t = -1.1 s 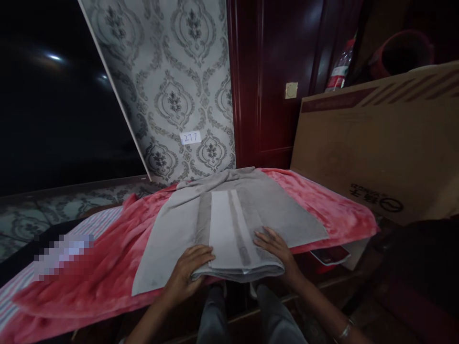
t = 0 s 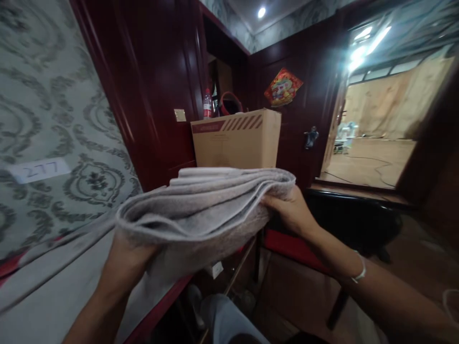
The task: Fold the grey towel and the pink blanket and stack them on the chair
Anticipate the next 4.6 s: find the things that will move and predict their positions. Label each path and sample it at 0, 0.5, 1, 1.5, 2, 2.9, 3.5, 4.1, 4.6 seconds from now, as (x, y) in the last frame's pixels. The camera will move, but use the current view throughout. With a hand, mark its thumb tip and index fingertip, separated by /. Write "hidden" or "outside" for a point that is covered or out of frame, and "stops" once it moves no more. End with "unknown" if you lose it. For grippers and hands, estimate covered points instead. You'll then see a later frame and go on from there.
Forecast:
folded grey towel with stripes: (204, 210) (309, 190) (324, 210) (322, 208) (318, 206) (321, 207) hidden hidden hidden
left hand: (183, 217)/(175, 195) (279, 149)/(274, 148) (309, 202)/(307, 183) (308, 202)/(299, 186) (309, 202)/(297, 186) (152, 255)/(150, 243) (123, 309)/(118, 292) outside outside
right hand: (256, 195)/(253, 187) (338, 139)/(341, 143) (341, 167)/(343, 173) (332, 199)/(329, 186) (325, 206)/(325, 181) (303, 218)/(293, 199) (170, 265)/(166, 252) (174, 267)/(170, 255) (175, 267)/(171, 256)

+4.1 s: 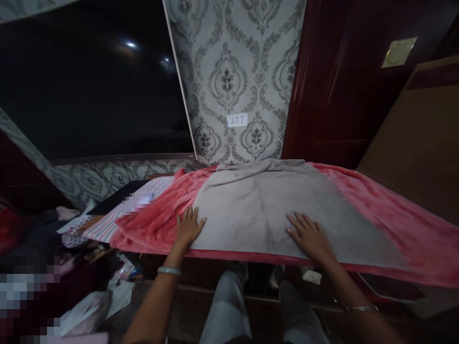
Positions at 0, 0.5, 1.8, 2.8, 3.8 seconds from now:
plain grey fleece towel: (269, 205) (269, 205) (263, 195) (269, 193) (279, 191)
left hand: (203, 219)/(195, 209) (203, 220)/(195, 210) (215, 179)/(213, 180) (212, 169)/(209, 168) (194, 207)/(190, 201)
right hand: (288, 228)/(286, 216) (289, 230)/(287, 218) (240, 205)/(237, 198) (240, 203)/(237, 195) (239, 201)/(237, 194)

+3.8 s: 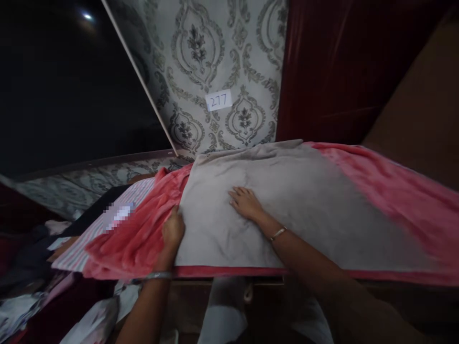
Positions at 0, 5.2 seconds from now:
plain grey fleece towel: (276, 196) (256, 190)
left hand: (179, 217)/(176, 209) (201, 157)/(201, 154)
right hand: (231, 202)/(229, 193) (306, 140)/(301, 140)

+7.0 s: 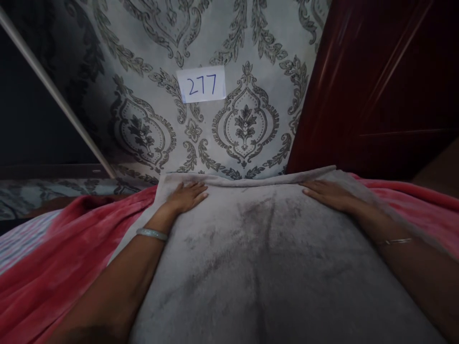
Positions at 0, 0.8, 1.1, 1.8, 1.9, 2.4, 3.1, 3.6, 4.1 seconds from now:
plain grey fleece towel: (262, 268) (262, 268) (262, 268) (262, 268) (262, 268) (262, 268) (262, 268) (262, 268) (240, 288)
left hand: (208, 194)/(208, 188) (195, 187)/(194, 188) (239, 209)/(240, 196) (238, 206)/(238, 194) (239, 211)/(236, 198) (140, 252)/(144, 229) outside/(126, 301) outside/(73, 336) outside/(77, 328)
right hand: (299, 191)/(294, 186) (295, 187)/(293, 184) (262, 215)/(255, 198) (339, 209)/(333, 193) (316, 234)/(305, 210) (298, 254)/(286, 228) outside outside unknown

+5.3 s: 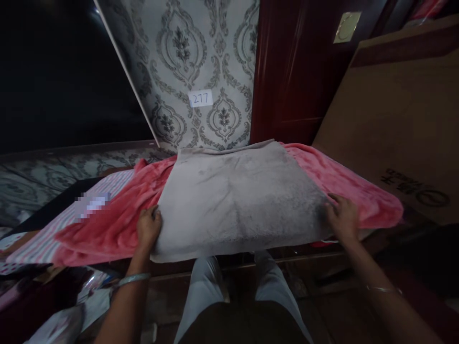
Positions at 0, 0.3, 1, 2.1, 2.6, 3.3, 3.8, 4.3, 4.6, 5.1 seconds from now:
plain grey fleece towel: (237, 196) (233, 200) (231, 203) (231, 203) (231, 203) (231, 203) (231, 203) (229, 197) (231, 195) (227, 194)
left hand: (157, 211)/(156, 206) (154, 216)/(157, 206) (188, 207)/(184, 196) (173, 207)/(165, 199) (175, 207)/(167, 199) (174, 207)/(166, 199) (172, 207)/(165, 199) (168, 181)/(166, 181) stops
right hand: (324, 203)/(324, 194) (284, 201)/(284, 191) (284, 203)/(283, 193) (283, 201)/(283, 191) (284, 201)/(284, 191) (284, 200)/(284, 191) (282, 200)/(282, 191) (295, 176)/(299, 167) (295, 171)/(300, 169) (292, 168)/(296, 168)

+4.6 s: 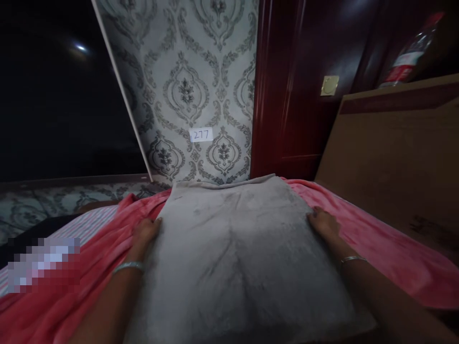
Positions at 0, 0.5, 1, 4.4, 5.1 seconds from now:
plain grey fleece towel: (237, 248) (231, 247) (233, 239) (255, 275) (261, 266)
left hand: (160, 217)/(157, 228) (158, 219)/(157, 224) (161, 213)/(161, 218) (127, 272)/(123, 267) (208, 231)/(204, 220)
right hand: (308, 213)/(312, 209) (304, 208)/(307, 208) (296, 201)/(299, 205) (372, 257)/(367, 252) (246, 238)/(240, 227)

